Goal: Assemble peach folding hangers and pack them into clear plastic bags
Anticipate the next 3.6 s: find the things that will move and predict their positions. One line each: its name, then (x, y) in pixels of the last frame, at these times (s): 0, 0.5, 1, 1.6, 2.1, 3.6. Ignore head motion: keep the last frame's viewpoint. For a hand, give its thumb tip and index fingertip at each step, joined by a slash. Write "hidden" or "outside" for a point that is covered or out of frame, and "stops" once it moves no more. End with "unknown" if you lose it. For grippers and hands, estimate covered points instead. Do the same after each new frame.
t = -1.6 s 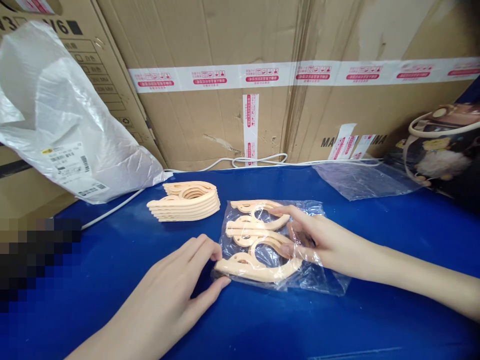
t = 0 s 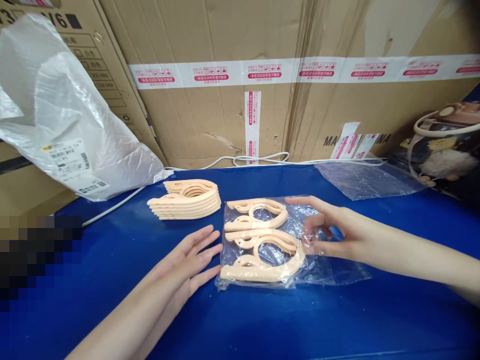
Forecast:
peach folding hanger: (187, 189) (187, 189) (187, 189) (276, 221) (344, 189) (265, 226)
left hand: (209, 239)/(217, 222) (210, 254)/(207, 211) (176, 177)/(189, 172) (269, 246)/(277, 183) (269, 249)/(262, 191) (275, 256)/(279, 213)
right hand: (300, 241)/(282, 202) (303, 245)/(280, 205) (312, 203)/(301, 181) (303, 249)/(291, 193) (350, 211)/(332, 159) (305, 221)/(296, 191)

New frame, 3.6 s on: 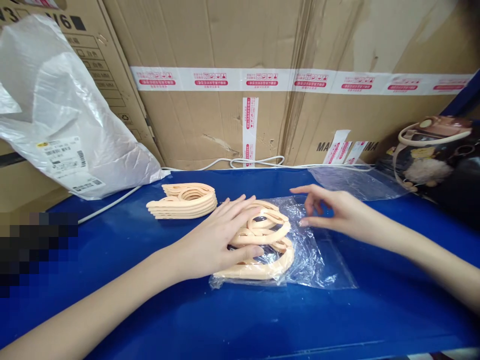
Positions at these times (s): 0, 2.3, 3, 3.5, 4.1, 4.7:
clear plastic bag with hangers: (283, 245) (255, 175) stops
clear plastic bag: (359, 182) (338, 180) (278, 266) (291, 262) (279, 261) (277, 262)
left hand: (267, 253)/(272, 213) (265, 200)/(274, 181) (244, 259)/(240, 231) (242, 271)/(240, 222) (233, 308)/(233, 215) (208, 273)/(215, 192)
right hand: (296, 221)/(289, 193) (323, 184)/(324, 176) (302, 221)/(302, 229) (302, 240)/(315, 260) (296, 293)/(265, 222) (340, 286)/(291, 226)

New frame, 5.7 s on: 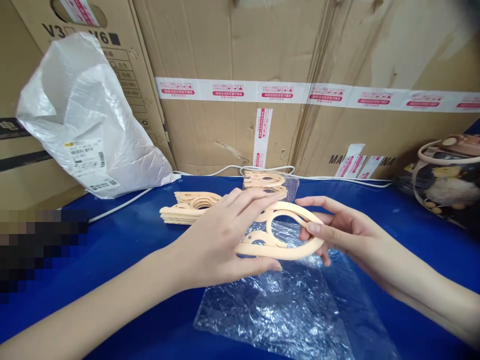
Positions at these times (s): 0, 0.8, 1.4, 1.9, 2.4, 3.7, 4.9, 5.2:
clear plastic bag: (289, 300) (289, 300) (301, 301) (315, 293) (312, 290) (296, 287) stops
peach folding hanger: (279, 229) (317, 242) (339, 251) (302, 249) (268, 240) (263, 228) stops
peach folding hanger: (191, 203) (191, 203) (191, 203) (191, 203) (191, 203) (198, 202) (280, 245) (282, 245)
left hand: (280, 266)/(286, 201) (292, 326)/(281, 210) (261, 338)/(256, 232) outside/(316, 300) outside/(312, 306) (199, 219)/(208, 193) (271, 280)/(272, 207) (273, 276)/(275, 211)
right hand: (303, 223)/(290, 204) (315, 271)/(305, 204) (343, 272)/(316, 221) (330, 262)/(309, 216) (297, 248)/(289, 221) (315, 262)/(294, 218) (306, 236)/(310, 225) (311, 237)/(305, 222)

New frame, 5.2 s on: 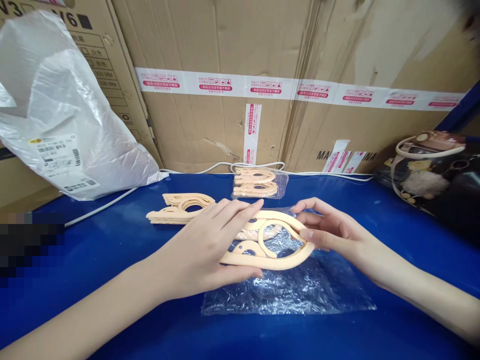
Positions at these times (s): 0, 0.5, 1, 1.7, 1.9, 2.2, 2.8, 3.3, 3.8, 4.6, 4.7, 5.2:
clear plastic bag: (285, 280) (285, 280) (278, 264) (278, 262) (278, 262) (279, 263) (278, 263) (278, 263) (279, 264) stops
peach folding hanger: (269, 239) (284, 248) (342, 230) (292, 262) (271, 266) (265, 267) (262, 268) (258, 268) (255, 267) stops
peach folding hanger: (182, 204) (182, 204) (182, 204) (182, 204) (182, 204) (182, 204) (182, 204) (182, 204) (182, 204) (185, 205) (184, 202) (263, 227)
left hand: (262, 270)/(263, 206) (279, 290)/(274, 203) (213, 298)/(239, 230) (215, 302)/(238, 229) (216, 303)/(236, 231) (228, 290)/(239, 232) (241, 252)/(233, 240) (240, 299)/(233, 243) (239, 304)/(234, 241) (172, 211)/(181, 189) (173, 212)/(181, 191) (247, 246)/(255, 199)
right hand: (298, 230)/(293, 216) (299, 278)/(285, 214) (358, 249)/(327, 204) (323, 273)/(292, 221) (306, 281)/(278, 224) (304, 265)/(279, 222) (301, 263)/(277, 223) (292, 262)/(276, 223) (299, 247)/(284, 211) (308, 232)/(293, 207) (308, 231)/(293, 206) (301, 227)/(288, 202)

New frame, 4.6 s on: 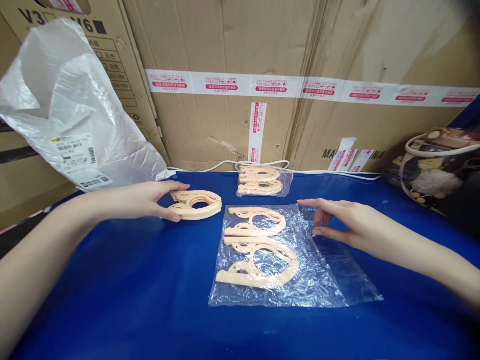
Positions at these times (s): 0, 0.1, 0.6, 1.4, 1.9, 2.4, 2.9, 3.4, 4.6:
peach folding hanger: (192, 201) (191, 198) (268, 221) (273, 232) (271, 235) (275, 239) (284, 239) (352, 220) (266, 225)
left hand: (180, 206)/(188, 186) (181, 207)/(188, 187) (253, 240)/(260, 195) (261, 253)/(271, 203) (258, 253)/(275, 208) (263, 257)/(271, 207) (276, 264)/(276, 207) (240, 217)/(245, 205) (233, 212)/(235, 213)
right hand: (312, 228)/(297, 204) (312, 227)/(297, 203) (305, 221)/(292, 198) (303, 233)/(287, 208) (295, 234)/(292, 233) (299, 235)/(290, 234) (299, 272)/(288, 210) (359, 229)/(338, 189) (291, 236)/(285, 200)

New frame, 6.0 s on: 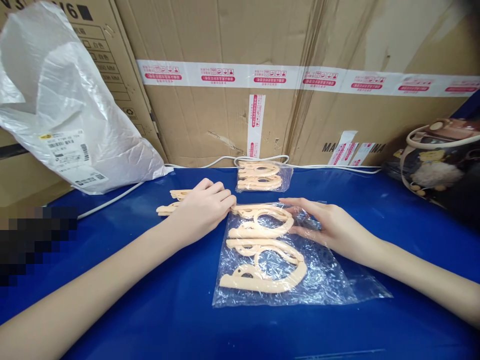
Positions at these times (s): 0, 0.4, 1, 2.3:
clear plastic bag: (283, 256) (283, 256) (284, 255) (286, 270)
peach folding hanger: (176, 201) (184, 200) (195, 199) (298, 229)
left hand: (230, 203)/(228, 209) (222, 213)/(215, 221) (195, 218)/(200, 186) (270, 219)/(259, 199)
right hand: (288, 228)/(278, 203) (288, 227)/(281, 204) (292, 229)/(285, 206) (299, 260)/(301, 208)

